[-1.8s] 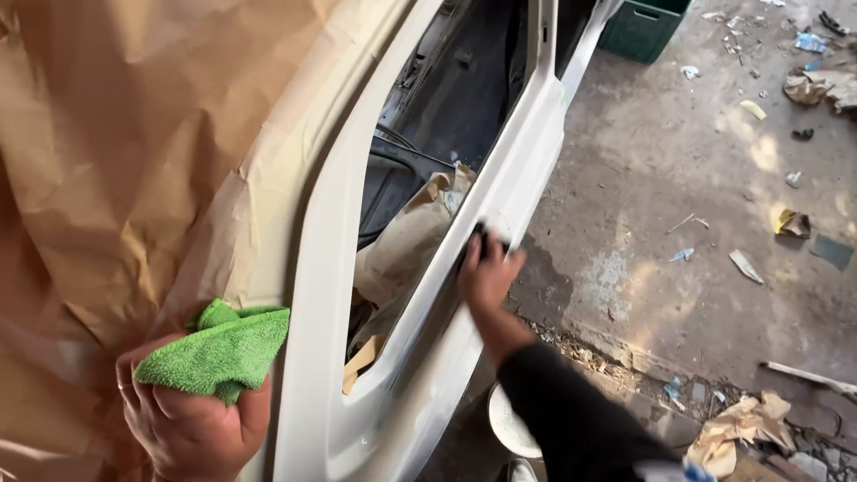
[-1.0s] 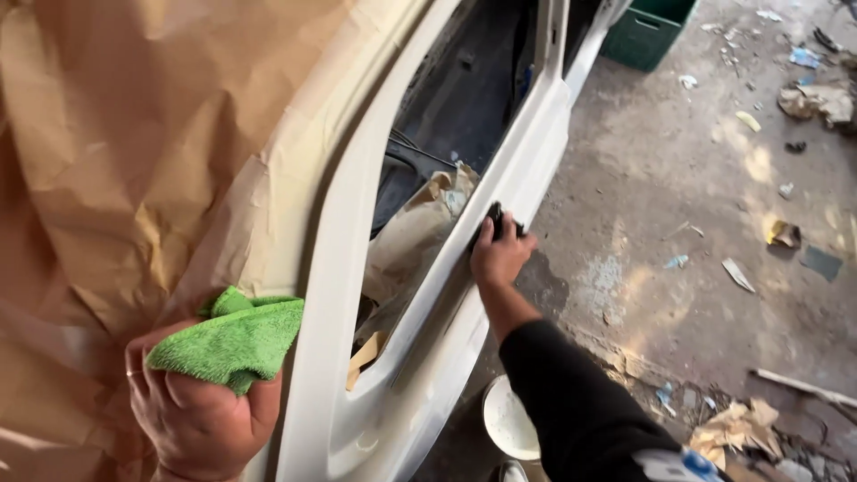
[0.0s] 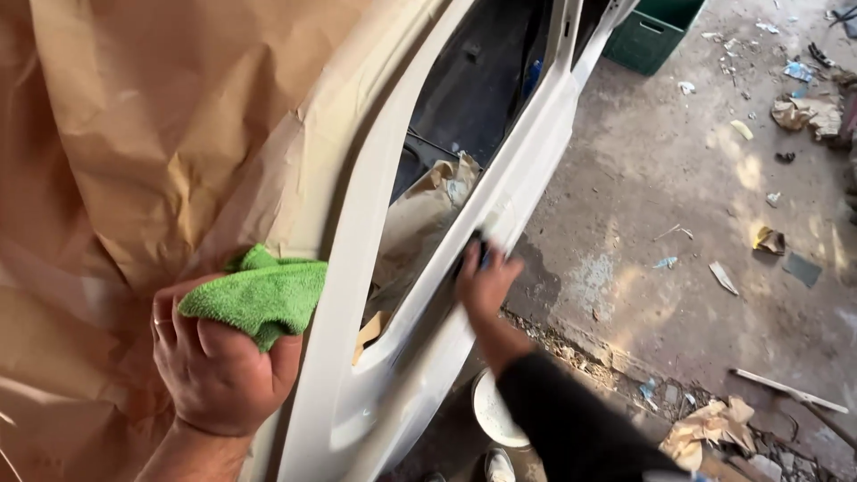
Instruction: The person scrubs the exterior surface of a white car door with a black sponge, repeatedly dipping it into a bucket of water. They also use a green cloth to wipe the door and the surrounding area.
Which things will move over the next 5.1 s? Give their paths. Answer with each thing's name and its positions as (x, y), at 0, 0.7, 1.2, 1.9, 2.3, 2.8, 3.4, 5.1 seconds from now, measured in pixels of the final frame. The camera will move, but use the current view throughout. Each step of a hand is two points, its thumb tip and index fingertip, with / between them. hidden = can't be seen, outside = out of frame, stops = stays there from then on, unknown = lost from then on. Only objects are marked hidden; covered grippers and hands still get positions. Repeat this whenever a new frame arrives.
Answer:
black sanding sponge: (478, 253) (472, 265) (486, 227) (446, 323) (588, 321) (625, 315) (594, 357) (530, 407)
green cloth: (258, 297) (263, 289) (265, 281) (257, 280) (230, 325) (235, 477) (553, 400) hidden
left hand: (295, 308)/(237, 278) (291, 305)/(233, 285) (292, 296)/(236, 271) (291, 300)/(233, 286) (258, 332)/(222, 302) outside (567, 400)/(529, 394) unknown
right hand: (475, 245)/(491, 238) (468, 257)/(491, 251) (476, 227)/(495, 226) (446, 317)/(462, 302) (606, 320)/(576, 309) (646, 302)/(611, 300) (611, 337)/(567, 363) (522, 404)/(531, 414)

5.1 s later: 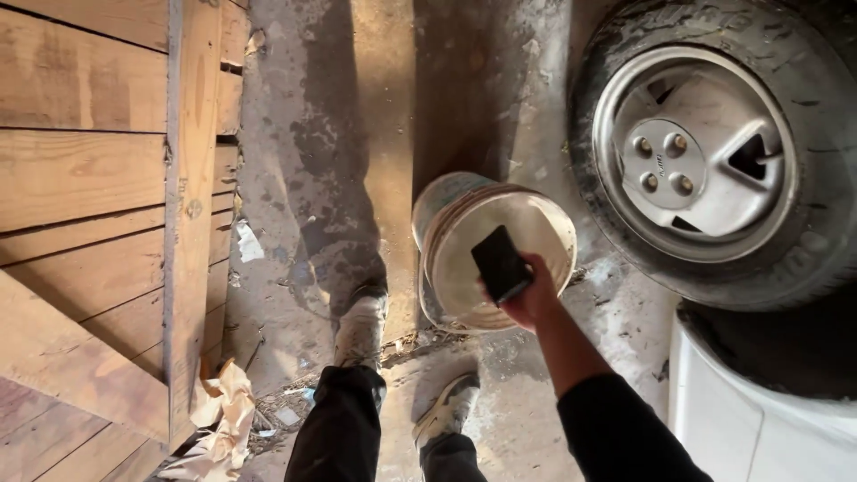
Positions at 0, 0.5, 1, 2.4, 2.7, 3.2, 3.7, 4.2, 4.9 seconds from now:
black sanding sponge: (502, 264) (518, 279) (716, 385) outside (90, 318) (30, 481) outside outside (352, 452)
green cloth: hidden hidden hidden hidden hidden outside outside outside (798, 420)
right hand: (518, 255)/(488, 259) (549, 283)/(511, 273) outside/(681, 327) unknown

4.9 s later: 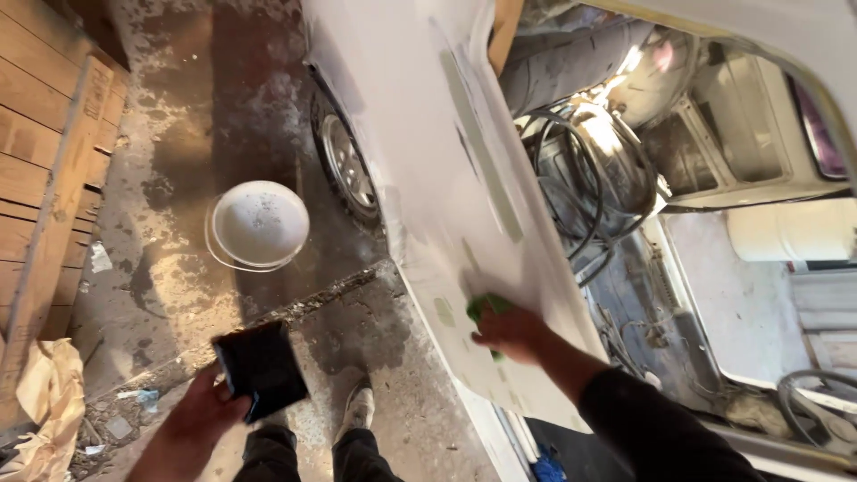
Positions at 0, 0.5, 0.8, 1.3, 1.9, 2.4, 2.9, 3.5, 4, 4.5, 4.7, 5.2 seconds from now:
black sanding sponge: (261, 370) (293, 365) (270, 374) (402, 252) (489, 150) (502, 161) (521, 164) (488, 120) (516, 164) (507, 152) (500, 140) (530, 166)
green cloth: (489, 317) (442, 204) (431, 257) (532, 299) (550, 261) (554, 268) (554, 268) (560, 267) (559, 266) (560, 269) (563, 265) (567, 268)
left hand: (244, 402)/(237, 359) (277, 386)/(278, 343) (261, 400)/(262, 350) (389, 266)/(387, 243) (526, 151)/(458, 140) (530, 160)/(468, 164) (543, 158)/(473, 136) (523, 130)/(476, 102) (532, 153)/(488, 125) (537, 157)/(494, 125) (525, 144)/(485, 112) (547, 154)/(508, 122)
right hand: (487, 331)/(477, 318) (439, 221)/(426, 200) (427, 256)/(429, 243) (537, 315)/(512, 308) (559, 279)/(540, 265) (564, 280)/(546, 265) (565, 285)/(547, 270) (573, 284)/(551, 269) (569, 282)/(547, 267) (570, 287)/(550, 273) (575, 283)/(551, 267) (576, 285)/(556, 268)

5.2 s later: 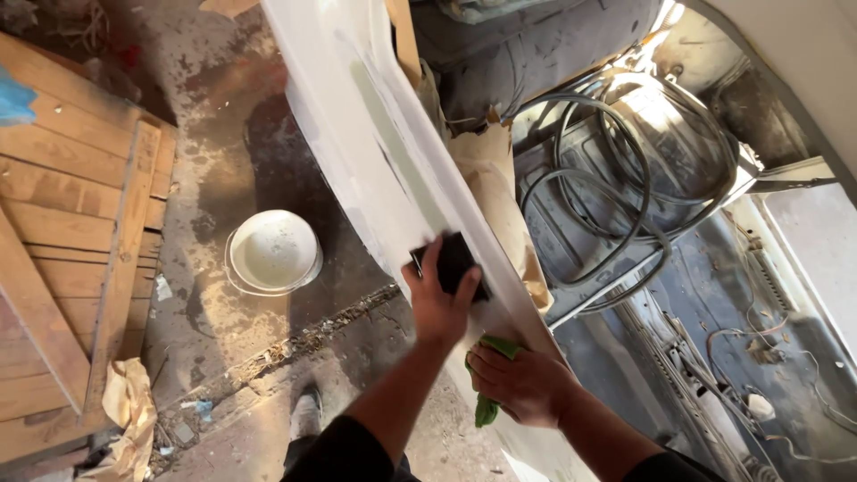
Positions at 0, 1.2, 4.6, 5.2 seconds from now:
black sanding sponge: (450, 266) (139, 396) outside outside
green cloth: (490, 375) hidden outside (142, 148)
left hand: (467, 256)/(430, 224) (126, 398)/(163, 350) outside outside/(239, 14)
right hand: (500, 395)/(476, 373) (550, 445)/(542, 429) outside (145, 150)/(186, 181)

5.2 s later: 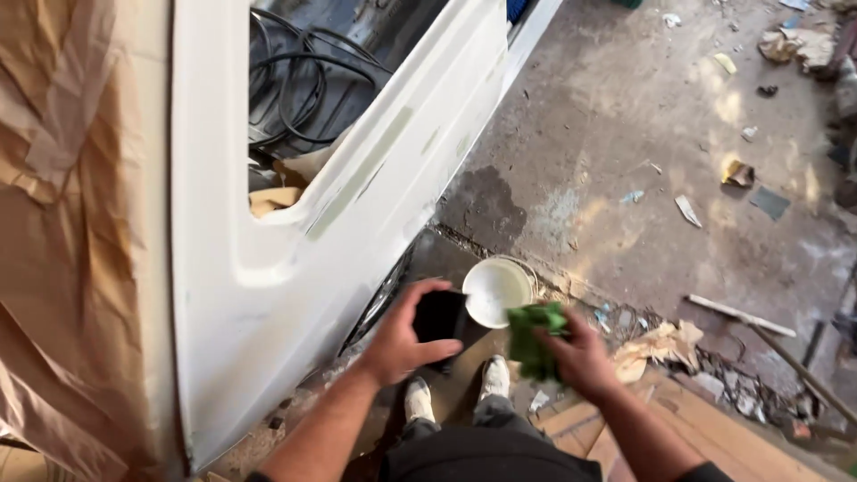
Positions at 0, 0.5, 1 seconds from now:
black sanding sponge: (439, 321) (487, 246) (477, 238)
green cloth: (537, 339) (509, 291) (508, 243)
left hand: (450, 346)/(443, 287) (502, 275)/(482, 199) (461, 244)/(457, 226)
right hand: (539, 329)/(537, 305) (500, 261)/(484, 256) (493, 238)/(486, 238)

